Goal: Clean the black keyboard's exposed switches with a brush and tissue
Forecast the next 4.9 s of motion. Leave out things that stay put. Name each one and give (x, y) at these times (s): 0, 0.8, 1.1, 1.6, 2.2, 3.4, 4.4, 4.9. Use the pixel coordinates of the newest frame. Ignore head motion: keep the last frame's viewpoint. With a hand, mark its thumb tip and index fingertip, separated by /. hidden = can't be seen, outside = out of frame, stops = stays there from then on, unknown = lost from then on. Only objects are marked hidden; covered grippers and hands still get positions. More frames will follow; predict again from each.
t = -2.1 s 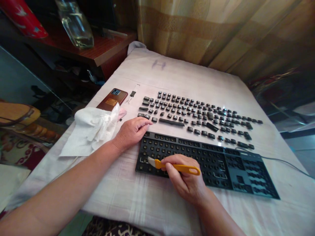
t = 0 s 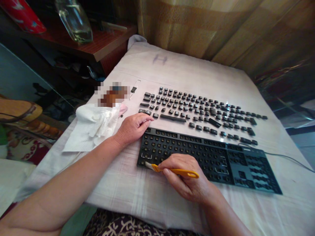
yellow-handled cleaning brush: (171, 170) (170, 166) (171, 163) (187, 166) (208, 164) (192, 126) (130, 93) (132, 94)
left hand: (149, 121)/(153, 121) (148, 120)/(153, 120) (148, 121)/(152, 120) (145, 120)/(149, 119) (142, 124)/(146, 122) (158, 123)/(159, 123) (138, 86)/(135, 87) (138, 90)/(134, 88)
right hand: (165, 168)/(159, 172) (166, 166)/(159, 169) (167, 164)/(163, 171) (185, 165)/(177, 171) (212, 162)/(196, 161) (198, 129)/(193, 131) (192, 141)/(178, 135) (197, 151)/(186, 145)

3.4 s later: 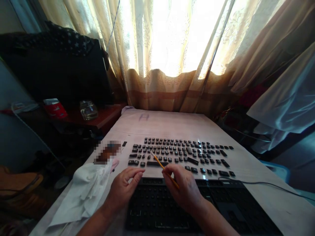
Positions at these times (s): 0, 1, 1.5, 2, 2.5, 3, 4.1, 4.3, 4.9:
yellow-handled cleaning brush: (165, 170) (123, 148) (125, 148) stops
small crumpled white tissue: (92, 192) (92, 192) (92, 192) (92, 192) (92, 192) (85, 177) (151, 187) (161, 191) (158, 182)
left hand: (141, 173)/(144, 172) (129, 142)/(127, 143) (130, 144)/(126, 143) (99, 163)/(98, 166) (94, 186)/(94, 189) (86, 176)/(88, 173) (152, 181)/(149, 179) (155, 182)/(156, 180) (135, 183)/(138, 176)
right hand: (168, 172)/(165, 175) (168, 184)/(157, 180) (175, 194)/(166, 189) (173, 202)/(166, 199) (174, 205)/(168, 199) (176, 203)/(169, 199) (154, 194)/(155, 172) (165, 188)/(158, 178) (165, 180)/(158, 180)

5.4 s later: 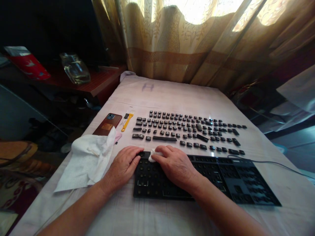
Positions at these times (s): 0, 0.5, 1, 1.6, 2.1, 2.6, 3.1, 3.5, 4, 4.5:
small crumpled white tissue: (153, 157) (156, 156) (156, 158) (167, 165) (161, 161) (156, 157) (143, 165) (147, 165) (150, 164) (146, 167)
right hand: (157, 159)/(153, 158) (160, 158)/(158, 159) (161, 155)/(158, 157) (160, 154)/(159, 155) (155, 156)/(157, 159) (158, 157)/(154, 156) (145, 170)/(142, 170) (148, 172)/(146, 172) (158, 165)/(151, 164) (150, 171)/(149, 175)

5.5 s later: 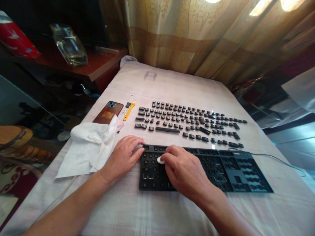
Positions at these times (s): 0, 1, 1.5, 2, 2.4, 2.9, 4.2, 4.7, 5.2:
small crumpled white tissue: (161, 160) (172, 172) (166, 158) (161, 158) (161, 158) (172, 159) (171, 158) (177, 159) (177, 154)
left hand: (142, 148)/(144, 144) (167, 163)/(162, 164) (141, 139)/(142, 136) (142, 144)/(145, 139) (144, 147)/(147, 144) stops
right hand: (168, 160)/(161, 162) (172, 173)/(166, 165) (170, 159)/(165, 158) (165, 161)/(160, 163) (165, 163)/(163, 166) (179, 162)/(173, 163) (176, 162)/(171, 162) (182, 162)/(177, 163) (180, 153)/(176, 154)

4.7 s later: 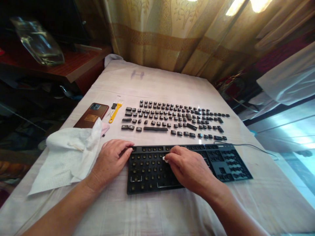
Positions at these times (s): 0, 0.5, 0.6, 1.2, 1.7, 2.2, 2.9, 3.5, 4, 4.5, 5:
small crumpled white tissue: (165, 159) (165, 154) (165, 154) (170, 158) (181, 155) (171, 153) (184, 153) (177, 156) (184, 150) (180, 152) (180, 153)
left hand: (131, 148)/(133, 146) (131, 148)/(133, 147) (131, 148)/(133, 147) (131, 148)/(133, 147) (133, 144)/(133, 143) stops
right hand: (170, 161)/(166, 162) (168, 152)/(165, 153) (167, 152)/(165, 152) (175, 160)/(172, 162) (185, 154)/(179, 152) (175, 156)/(174, 161) (189, 154)/(184, 153) (182, 159)/(179, 161) (189, 151)/(183, 151) (184, 154)/(180, 156) (184, 156)/(181, 158)

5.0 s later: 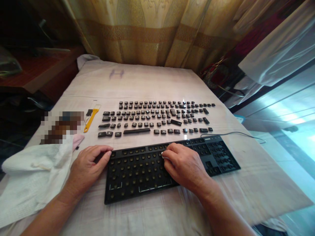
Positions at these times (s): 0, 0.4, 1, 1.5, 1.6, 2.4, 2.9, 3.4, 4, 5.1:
small crumpled white tissue: (163, 154) (164, 156) (169, 152) (171, 156) (180, 148) (174, 153) (174, 155) (175, 155) (183, 153) (195, 151)
right hand: (167, 157)/(164, 160) (168, 158)/(165, 161) (173, 153)/(168, 153) (177, 154)/(172, 157) (182, 150)/(176, 151) (178, 153)/(173, 154) (177, 155)/(174, 158) (178, 154)/(175, 156) (186, 152)/(184, 152) (196, 150)/(194, 150)

